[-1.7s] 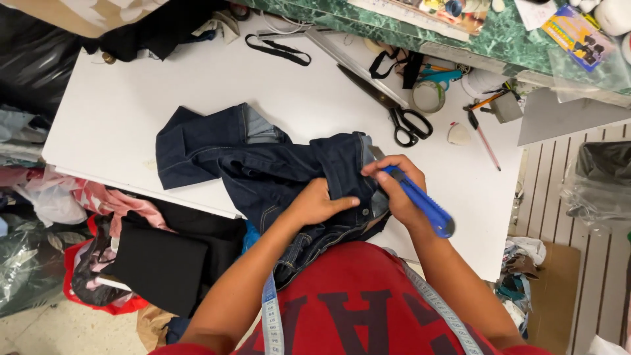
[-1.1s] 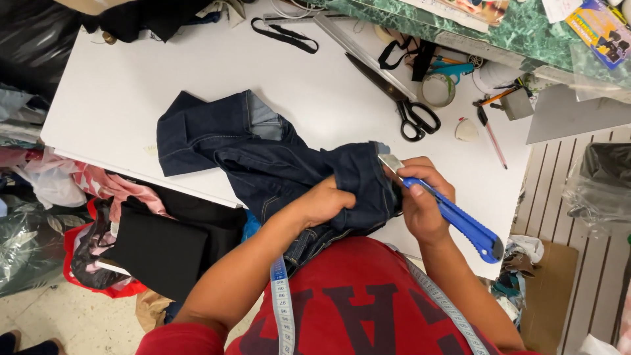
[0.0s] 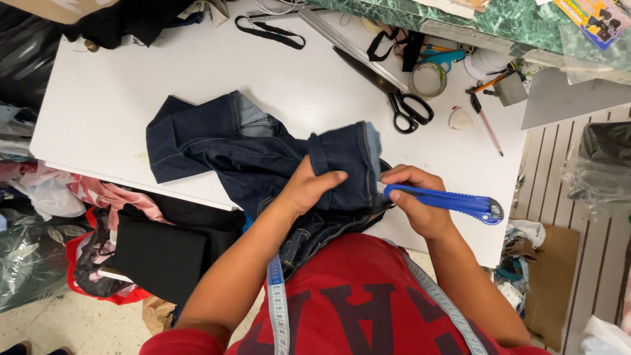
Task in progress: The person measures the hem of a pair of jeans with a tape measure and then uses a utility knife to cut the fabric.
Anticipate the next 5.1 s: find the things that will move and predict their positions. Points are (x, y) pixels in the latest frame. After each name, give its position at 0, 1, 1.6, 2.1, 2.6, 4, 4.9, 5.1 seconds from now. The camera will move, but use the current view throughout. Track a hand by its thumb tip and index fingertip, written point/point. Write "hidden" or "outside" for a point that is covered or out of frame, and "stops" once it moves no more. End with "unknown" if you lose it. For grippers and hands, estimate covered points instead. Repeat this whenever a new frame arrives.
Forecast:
blue utility knife: (442, 200) (485, 210) (381, 197) (392, 204) (420, 189) (405, 218) (371, 173) (381, 174)
left hand: (345, 178)/(350, 155) (343, 163)/(346, 149) (354, 163)/(350, 180) (347, 184)/(340, 210) (332, 167)/(338, 183) (348, 175)/(349, 188) (312, 159)/(312, 156) (318, 163)/(316, 162)
right hand: (394, 191)/(386, 182) (453, 180)/(429, 175) (339, 183)/(356, 167) (353, 174)/(371, 167) (386, 161)/(407, 148) (355, 179)/(370, 174) (339, 160)/(345, 147) (346, 157)/(352, 146)

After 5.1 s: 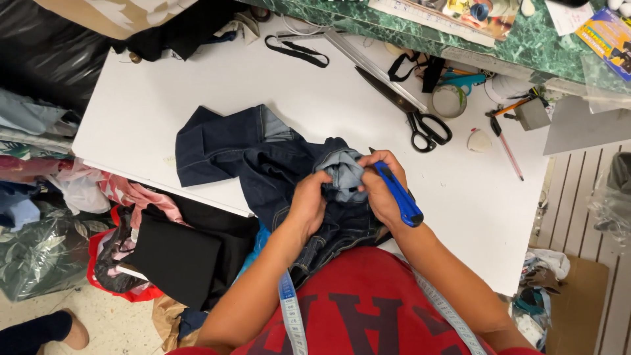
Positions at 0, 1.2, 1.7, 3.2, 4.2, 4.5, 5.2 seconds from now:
blue utility knife: (395, 190) (419, 207) (401, 211) (437, 259) (438, 262) (428, 259) (450, 270)
left hand: (334, 176)/(332, 175) (352, 185)/(343, 175) (369, 203)/(346, 213) (362, 185)/(360, 199) (365, 197)/(369, 200) (368, 201)/(371, 202) (354, 198)/(355, 200)
right hand: (361, 172)/(368, 162) (372, 177)/(384, 164) (367, 178)/(375, 172) (388, 208)/(403, 206) (389, 213)/(399, 218) (381, 204)/(389, 210) (404, 227)/(400, 222)

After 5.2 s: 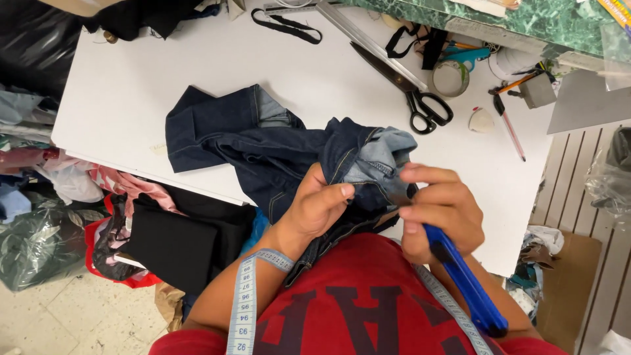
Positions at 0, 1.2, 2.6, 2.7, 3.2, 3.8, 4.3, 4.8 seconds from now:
blue utility knife: (454, 266) (406, 203) (448, 193) (431, 194) (436, 194) (364, 192) (374, 210) (432, 150)
left hand: (353, 190)/(353, 192) (346, 160)/(340, 170) (337, 157)/(335, 187) (360, 193)/(340, 212) (315, 151)/(328, 144) (335, 160)/(320, 165) (274, 119)/(285, 122) (350, 124)/(347, 124)
right hand: (405, 221)/(401, 215) (360, 171)/(382, 155) (406, 148)/(427, 141) (391, 148)/(410, 145) (401, 146)/(416, 144) (355, 162)/(369, 155) (341, 165)/(354, 161) (386, 112)/(412, 103)

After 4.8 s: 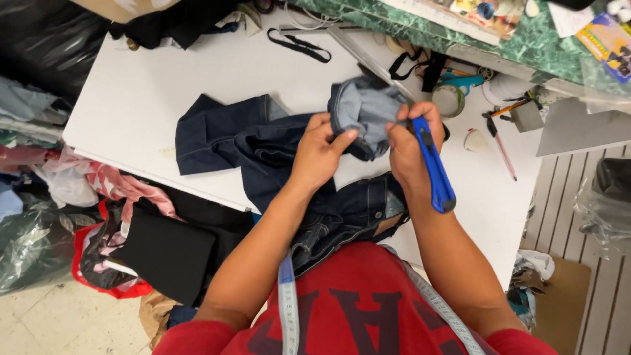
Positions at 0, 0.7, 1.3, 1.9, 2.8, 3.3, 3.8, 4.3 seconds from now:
dark blue denim jeans: (296, 168) (295, 177) (297, 176) (296, 175) (293, 169) (292, 167) (283, 171) (290, 171)
blue utility knife: (430, 160) (427, 152) (443, 226) (423, 218) (445, 230) (438, 224) (439, 229) (438, 190)
left hand: (354, 133)/(351, 133) (361, 138)/(363, 147) (368, 147)/(370, 152) (370, 160)/(373, 159) (369, 195)/(349, 195) (364, 185)/(360, 184) (361, 181)/(366, 175) (370, 178)/(372, 176)
right hand: (388, 123)/(413, 116) (387, 123)/(406, 113) (395, 170)/(383, 163) (390, 167)/(398, 167) (403, 189)/(412, 190) (398, 186)/(408, 185) (398, 190)/(405, 190) (398, 165)/(416, 151)

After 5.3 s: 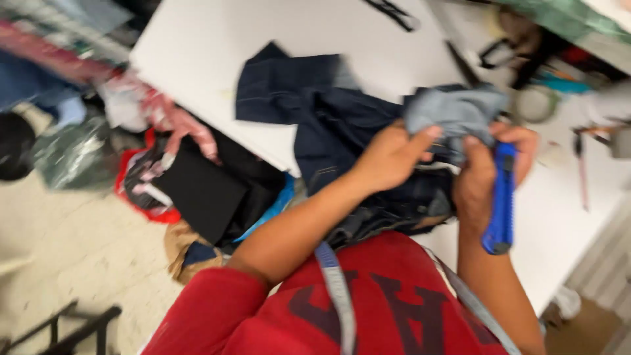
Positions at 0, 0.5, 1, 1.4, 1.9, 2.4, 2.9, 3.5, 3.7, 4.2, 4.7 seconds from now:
dark blue denim jeans: (350, 143) (355, 144) (372, 143) (371, 142) (367, 134) (365, 138) (370, 136) (371, 143) (374, 152) (364, 156) (362, 157)
blue utility knife: (502, 192) (484, 193) (533, 256) (520, 243) (562, 240) (537, 256) (517, 260) (563, 296) (567, 262) (539, 199) (512, 233)
left hand: (436, 130)/(433, 150) (427, 151)/(410, 176) (439, 157)/(433, 183) (438, 169)/(432, 192) (401, 170)/(389, 183) (395, 177)/(383, 192) (394, 177)/(384, 198) (353, 192)/(369, 195) (405, 153)/(410, 164) (399, 141)/(418, 128) (401, 223)/(409, 213)
right hand: (469, 143)/(501, 142) (451, 133)/(473, 144) (468, 194)/(466, 182) (454, 186)/(468, 187) (526, 193)/(518, 183) (479, 171)/(492, 182) (450, 198)/(467, 202) (481, 239)/(503, 239) (531, 195)/(518, 193) (522, 154)/(538, 159) (435, 222)/(437, 208)

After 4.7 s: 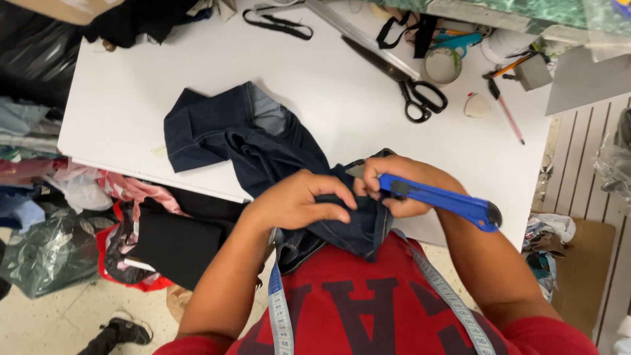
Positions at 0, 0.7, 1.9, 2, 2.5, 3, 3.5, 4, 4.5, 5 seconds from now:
dark blue denim jeans: (291, 170) (294, 163) (290, 167) (289, 167) (305, 166) (287, 157) (278, 153) (281, 148) (318, 147) (274, 148)
blue utility knife: (432, 197) (437, 179) (427, 125) stops
left hand: (346, 219)/(350, 207) (328, 217)/(334, 193) (318, 186)/(313, 193) (334, 183)/(319, 189) (274, 129)/(277, 126) (313, 173)/(315, 178) (348, 169)/(339, 162) (309, 160)/(342, 148) (184, 138)/(202, 116) (231, 98)/(198, 57)
right hand: (380, 206)/(376, 193) (391, 139)/(405, 146) (371, 167)/(380, 109) (346, 197)/(324, 144) (382, 135)/(398, 139) (371, 146)/(385, 133) (336, 164)/(347, 160) (376, 166)/(365, 118) (573, 161)/(495, 57) (366, 152)/(359, 129)

